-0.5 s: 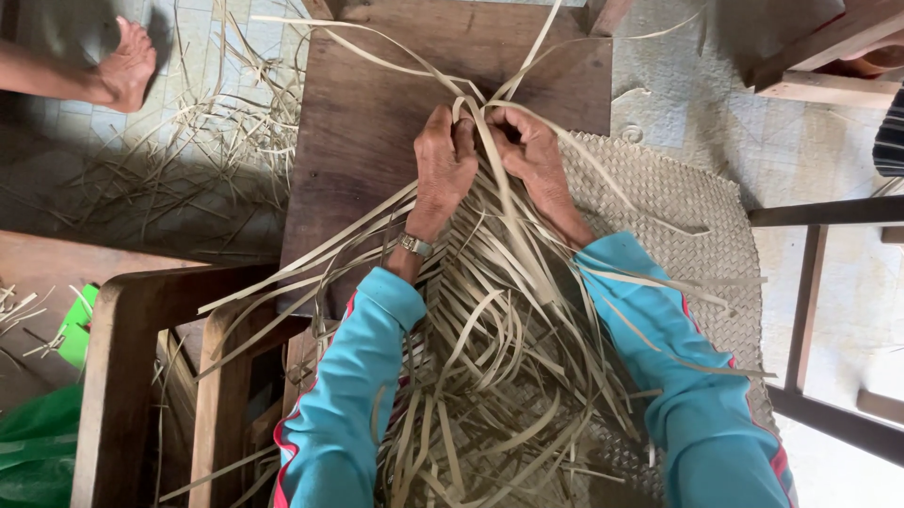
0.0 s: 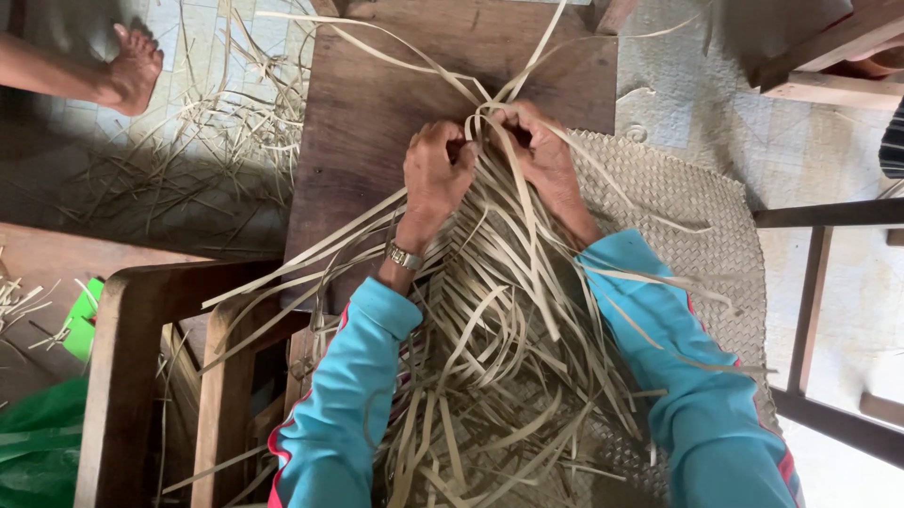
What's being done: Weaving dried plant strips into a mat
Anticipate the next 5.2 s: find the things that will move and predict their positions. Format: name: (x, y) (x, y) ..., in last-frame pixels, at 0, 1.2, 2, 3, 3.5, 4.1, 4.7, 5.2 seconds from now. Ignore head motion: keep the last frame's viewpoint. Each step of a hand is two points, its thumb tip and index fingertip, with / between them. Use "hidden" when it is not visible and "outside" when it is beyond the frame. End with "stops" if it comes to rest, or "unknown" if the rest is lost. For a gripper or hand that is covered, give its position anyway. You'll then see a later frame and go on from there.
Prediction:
left hand: (469, 147)/(462, 139) (465, 150)/(462, 158) (464, 162)/(464, 159) (471, 148)/(472, 152) (494, 162)/(484, 158) (475, 137)/(482, 137) (497, 147)/(492, 148) (494, 145)/(494, 137)
right hand: (494, 132)/(487, 122) (515, 125)/(509, 120) (475, 142)/(470, 133) (496, 164)/(500, 170) (491, 136)/(488, 140) (504, 152)/(497, 147) (509, 142)/(509, 143) (518, 134)/(518, 123)

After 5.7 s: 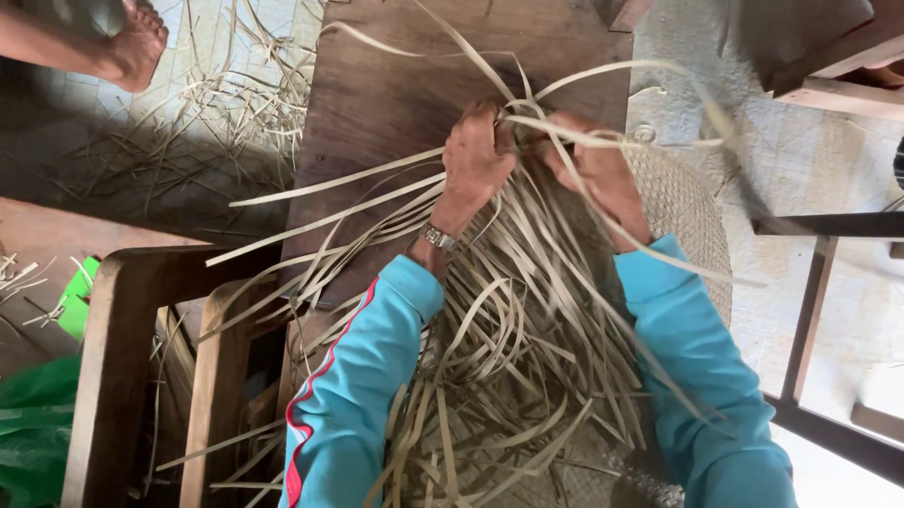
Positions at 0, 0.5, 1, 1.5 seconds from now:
left hand: (505, 125)/(499, 124) (518, 141)/(517, 133) (509, 132)/(516, 120) (504, 122)/(503, 124)
right hand: (546, 159)/(541, 151) (529, 122)/(525, 121) (534, 118)/(521, 82) (534, 151)/(518, 158)

